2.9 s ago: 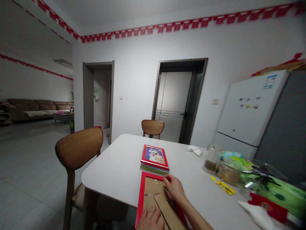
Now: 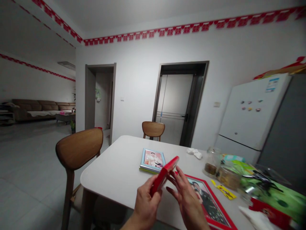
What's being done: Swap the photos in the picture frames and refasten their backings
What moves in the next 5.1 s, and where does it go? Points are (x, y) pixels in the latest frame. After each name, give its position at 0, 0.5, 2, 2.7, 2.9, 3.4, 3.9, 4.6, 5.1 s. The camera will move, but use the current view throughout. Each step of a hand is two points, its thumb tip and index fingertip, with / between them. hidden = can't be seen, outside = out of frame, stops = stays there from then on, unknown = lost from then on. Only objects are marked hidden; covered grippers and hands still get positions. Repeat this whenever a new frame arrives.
red picture frame: (164, 174) (157, 204) (155, 205) (156, 205) (156, 204) (155, 203) (159, 218) (156, 204) (158, 201)
brown backing board of red frame: hidden (156, 202) (153, 197) (150, 204) (151, 204) (153, 200) (144, 190) (118, 190) (111, 191)
purple wedding photo: (154, 157) (154, 157) (154, 157) (154, 157) (154, 157) (154, 157) (154, 157) (154, 157) (156, 190)
left hand: (159, 190)/(161, 176) outside/(170, 225) outside/(149, 211) outside/(148, 211) outside/(149, 210) outside/(150, 216) (137, 193)/(136, 181) (112, 189)/(113, 178) (164, 215)/(165, 194)

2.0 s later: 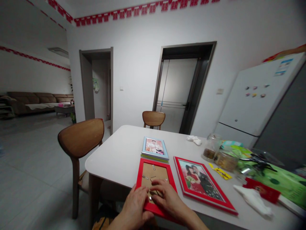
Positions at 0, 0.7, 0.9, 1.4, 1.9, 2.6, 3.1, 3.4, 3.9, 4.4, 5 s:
red picture frame: (156, 185) (157, 186) (157, 185) (156, 184) (160, 196) (156, 185) (159, 182) (159, 184) (159, 186) (159, 187) (160, 202)
brown backing board of red frame: (155, 179) (152, 185) (153, 185) (155, 181) (147, 173) (121, 174) (114, 175) stops
purple wedding photo: (157, 143) (157, 143) (157, 143) (157, 143) (157, 143) (157, 143) (156, 173) (140, 167) (136, 179) (135, 176) (158, 177)
left hand: (152, 215)/(151, 191) (151, 218)/(150, 191) (152, 217)/(151, 190) (151, 216)/(152, 195) (139, 176)/(137, 166) (116, 174)/(116, 164) (165, 194)/(166, 176) (133, 175)/(134, 162) (122, 189)/(121, 177) (134, 189)/(142, 179) (147, 180)/(144, 171)
right hand: (154, 194)/(150, 192) (153, 170)/(152, 168) (153, 171)/(151, 168) (161, 189)/(159, 179) (153, 177)/(152, 169) (174, 186)/(174, 178) (169, 174)/(174, 165) (174, 181)/(177, 173) (175, 188)/(174, 183) (174, 188)/(173, 183) (168, 176)/(165, 169)

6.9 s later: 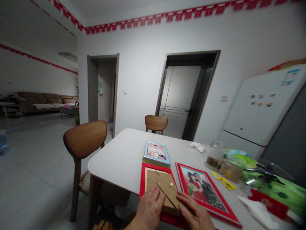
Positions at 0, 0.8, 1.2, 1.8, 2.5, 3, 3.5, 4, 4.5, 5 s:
red picture frame: (160, 190) (158, 191) (158, 190) (159, 189) (158, 188) (158, 190) (157, 190) (155, 190) (156, 189) (186, 176)
brown backing board of red frame: (161, 188) (159, 187) (159, 188) (159, 187) (159, 184) (157, 180) (150, 187) (149, 185) (161, 188) hidden
left hand: (160, 203)/(165, 193) (155, 219)/(154, 198) (156, 216)/(153, 194) (155, 216)/(153, 193) (154, 213)/(154, 195) (153, 218)/(152, 202) (152, 221)/(151, 196) (151, 224)/(150, 195) (155, 211)/(160, 197) (185, 180)/(175, 165)
right hand: (178, 206)/(174, 196) (166, 193)/(163, 187) (166, 185)/(165, 187) (168, 188)/(166, 190) (159, 209)/(154, 209) (147, 180)/(145, 184) (152, 175)/(149, 174) (154, 169)/(155, 171) (175, 173)/(172, 172) unknown

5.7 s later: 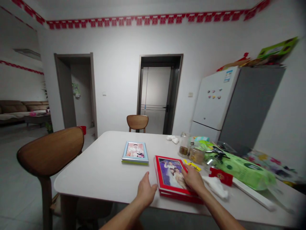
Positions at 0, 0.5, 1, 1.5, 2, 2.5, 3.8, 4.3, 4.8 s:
light blue picture frame: (135, 151) (135, 150) (135, 147) (124, 170) (131, 187) (132, 191) stops
brown backing board of blue frame: hidden hidden hidden (125, 168) (129, 185) (127, 190) (130, 190) (128, 191) (133, 182)
left hand: (154, 184)/(148, 171) (130, 165)/(129, 152) (134, 162)/(134, 153) (123, 167)/(124, 159) (113, 194)/(114, 178) (113, 199)/(114, 181) (114, 200)/(116, 184) stops
right hand: (179, 168)/(178, 164) (145, 158)/(146, 155) (140, 151)/(139, 152) (126, 194)/(120, 180) (122, 212)/(112, 199) (134, 179)/(132, 176) (145, 185)/(142, 185) (137, 182)/(134, 181) (120, 186)/(119, 187)

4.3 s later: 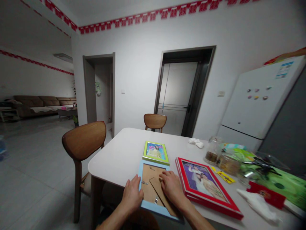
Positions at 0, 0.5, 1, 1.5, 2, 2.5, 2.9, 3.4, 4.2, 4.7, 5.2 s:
light blue picture frame: (158, 187) (158, 186) (158, 186) (158, 187) (157, 186) (157, 186) (162, 179) (155, 187) (159, 184) (158, 187) (157, 189)
pink wedding photo: hidden hidden hidden hidden hidden hidden hidden (155, 185) (159, 177) (137, 172) (135, 179)
brown backing board of blue frame: (155, 185) (160, 178) (161, 179) (156, 184) (156, 183) (156, 185) (143, 179) (121, 174) (112, 175) stops
left hand: (139, 190)/(140, 177) (140, 190)/(141, 177) (140, 191)/(141, 177) (141, 191)/(141, 178) (140, 191)/(141, 178) (145, 187)/(143, 178) (132, 170)/(133, 175) (116, 167)/(115, 166) (171, 205)/(166, 180) (129, 174)/(128, 163) (125, 189)/(125, 175)
right hand: (162, 179)/(158, 177) (145, 180)/(144, 180) (147, 177)/(146, 179) (160, 203)/(153, 198) (158, 196)/(155, 185) (163, 190)/(159, 181) (152, 183)/(151, 176) (170, 191)/(169, 182) (174, 180)/(177, 171) (174, 188)/(173, 179) (170, 191)/(167, 183)

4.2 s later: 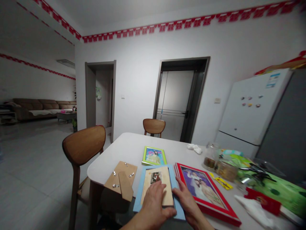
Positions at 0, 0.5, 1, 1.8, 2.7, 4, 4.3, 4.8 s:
light blue picture frame: (158, 190) (157, 194) (156, 196) (156, 196) (159, 210) (156, 195) (156, 195) (156, 193)
pink wedding photo: (158, 183) (137, 178) (135, 185) (134, 185) (158, 189) (155, 192) (155, 193) (156, 190)
left hand: (170, 211)/(166, 186) (129, 180)/(128, 169) (125, 195)/(125, 181) (129, 201)/(138, 190) (143, 192)/(138, 179) (153, 227)/(151, 200) (152, 226)/(150, 199) (149, 220)/(155, 200)
right hand: (173, 186)/(176, 177) (173, 194)/(172, 185) (169, 198)/(166, 190) (167, 198)/(165, 193) (168, 186)/(170, 177) (162, 193)/(161, 188) (164, 193)/(162, 188) (166, 192)/(164, 186)

